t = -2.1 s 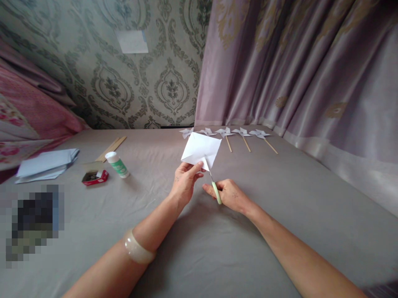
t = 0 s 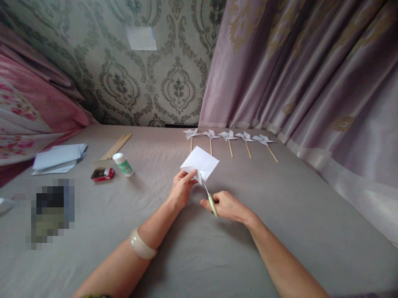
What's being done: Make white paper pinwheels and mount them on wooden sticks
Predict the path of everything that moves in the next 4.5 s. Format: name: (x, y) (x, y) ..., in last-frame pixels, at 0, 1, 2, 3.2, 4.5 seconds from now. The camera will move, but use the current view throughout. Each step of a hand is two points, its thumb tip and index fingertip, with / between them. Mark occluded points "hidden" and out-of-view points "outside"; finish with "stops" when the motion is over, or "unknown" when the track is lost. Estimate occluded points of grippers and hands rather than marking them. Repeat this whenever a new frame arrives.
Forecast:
white paper square: (200, 163) (202, 181) (203, 181) (206, 181) (206, 181)
green-handled scissors: (210, 196) (244, 189) (249, 188) (259, 194) (260, 194)
left hand: (198, 171)/(196, 170) (197, 177)/(196, 177) (194, 179)/(196, 179) (192, 180)/(194, 182) (127, 171)/(112, 169)
right hand: (201, 206)/(217, 212) (239, 197)/(252, 201) (243, 195)/(256, 201) (260, 197)/(270, 205) (207, 195)/(203, 186)

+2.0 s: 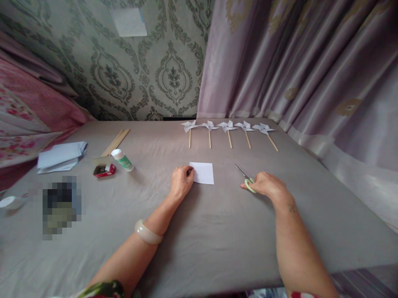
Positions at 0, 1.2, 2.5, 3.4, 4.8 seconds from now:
green-handled scissors: (248, 178) (257, 183) stops
green and white glue stick: (123, 161) (123, 161) (123, 161) (122, 158) (202, 170)
left hand: (193, 171)/(195, 171) (191, 172)/(193, 174) (127, 166)/(112, 165) (130, 159)/(120, 162) (207, 174)/(201, 173)
right hand: (242, 184)/(255, 190) (258, 186)/(268, 193) (206, 186)/(202, 178) (220, 170)/(215, 165) (204, 181)/(205, 170)

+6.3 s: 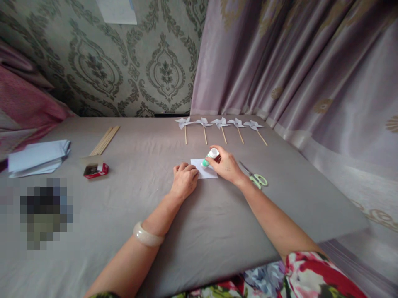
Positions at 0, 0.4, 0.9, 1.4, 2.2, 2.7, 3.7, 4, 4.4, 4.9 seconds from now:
right hand: (207, 159)/(208, 149) (204, 162)/(203, 150) (204, 163)/(205, 153) (205, 162)/(204, 153) (214, 156)/(219, 148) (206, 164)/(205, 155) (204, 163)/(204, 154) (206, 162)/(207, 154) (204, 161)/(205, 152) (203, 161)/(203, 153)

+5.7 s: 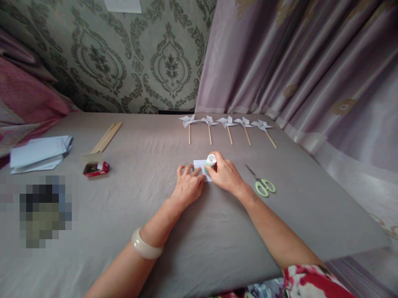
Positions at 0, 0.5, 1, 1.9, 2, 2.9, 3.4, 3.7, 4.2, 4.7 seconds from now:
green and white glue stick: (210, 162) (209, 161) (213, 160) (213, 161) (210, 162) (210, 161) (209, 158) (213, 159) (229, 154) (221, 162)
left hand: (202, 181)/(206, 181) (202, 181)/(205, 181) (202, 181)/(207, 180) (203, 180)/(207, 179) (203, 180)/(206, 180) (202, 181)/(206, 179) (203, 181)/(207, 180) (203, 180)/(206, 179) (199, 165)/(198, 166) (221, 171)/(215, 164)
right hand: (209, 166)/(209, 157) (208, 166)/(208, 156) (211, 162)/(214, 154) (210, 166)/(208, 156) (208, 168)/(205, 157) (208, 167)/(207, 157) (207, 162)/(206, 153) (210, 162)/(212, 153) (234, 153)/(236, 155) (222, 164)/(219, 166)

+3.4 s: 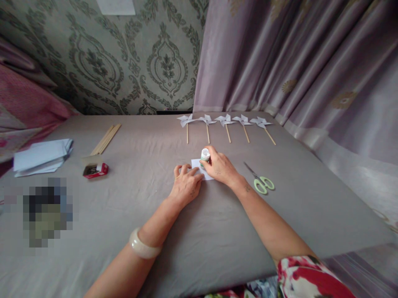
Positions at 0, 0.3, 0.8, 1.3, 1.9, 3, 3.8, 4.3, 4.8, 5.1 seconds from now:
green and white glue stick: (205, 157) (210, 158) (225, 152) (216, 160) (210, 167) (118, 164) (109, 165) (110, 162) stops
left hand: (200, 180)/(205, 179) (200, 180)/(204, 178) (196, 164)/(195, 166) (217, 170)/(211, 162) (215, 173)/(209, 168) (124, 165)/(120, 162) (115, 166)/(112, 165) (118, 164)/(112, 164) (122, 168)/(119, 174) (173, 176)/(174, 176)
right hand: (204, 161)/(203, 152) (207, 161)/(208, 152) (231, 152)/(233, 153) (218, 162)/(216, 164) (215, 165)/(209, 174) (221, 168)/(221, 165) (219, 170)/(219, 167) (218, 172)/(216, 167) (213, 177)/(212, 169) (212, 179)/(211, 173)

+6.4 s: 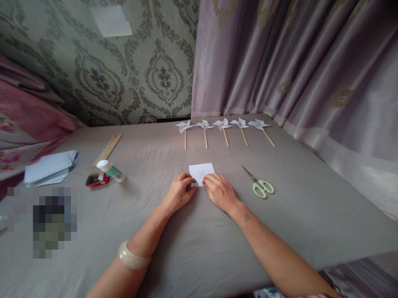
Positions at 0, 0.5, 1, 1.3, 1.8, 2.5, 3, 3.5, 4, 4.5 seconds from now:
left hand: (195, 187)/(198, 183) (197, 185)/(197, 186) (198, 190)/(199, 190) (199, 190)/(199, 191) (197, 188)/(199, 189) stops

